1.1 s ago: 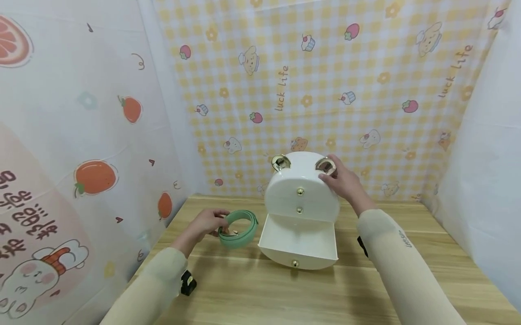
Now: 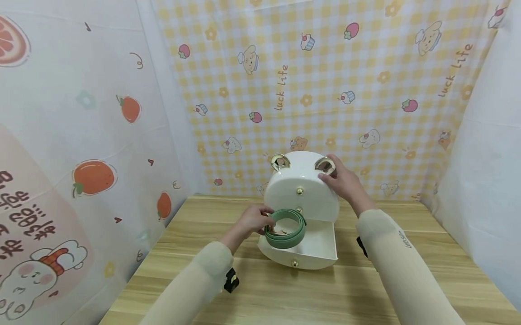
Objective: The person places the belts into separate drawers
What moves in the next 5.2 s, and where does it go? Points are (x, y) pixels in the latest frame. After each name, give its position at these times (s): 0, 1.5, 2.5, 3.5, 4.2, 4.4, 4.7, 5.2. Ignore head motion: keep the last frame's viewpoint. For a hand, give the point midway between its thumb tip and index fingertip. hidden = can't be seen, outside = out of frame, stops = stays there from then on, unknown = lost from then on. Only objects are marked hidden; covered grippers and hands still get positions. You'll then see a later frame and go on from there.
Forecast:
coiled green belt: (285, 228) (297, 238) stops
left hand: (272, 221) (284, 230) (284, 226) (276, 234) (286, 268) (287, 268) (289, 270) (293, 270)

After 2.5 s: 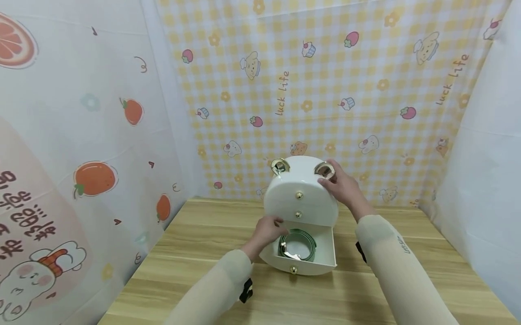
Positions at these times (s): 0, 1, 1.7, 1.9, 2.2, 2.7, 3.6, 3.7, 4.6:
white drawer with gold knob: (298, 253) (298, 253) (298, 253) (298, 253) (298, 253) (298, 252) (298, 244) (298, 243) (299, 232)
left hand: (283, 229) (276, 237) (285, 271) (286, 272) (288, 273) (292, 273) (294, 260) (295, 258) (296, 240)

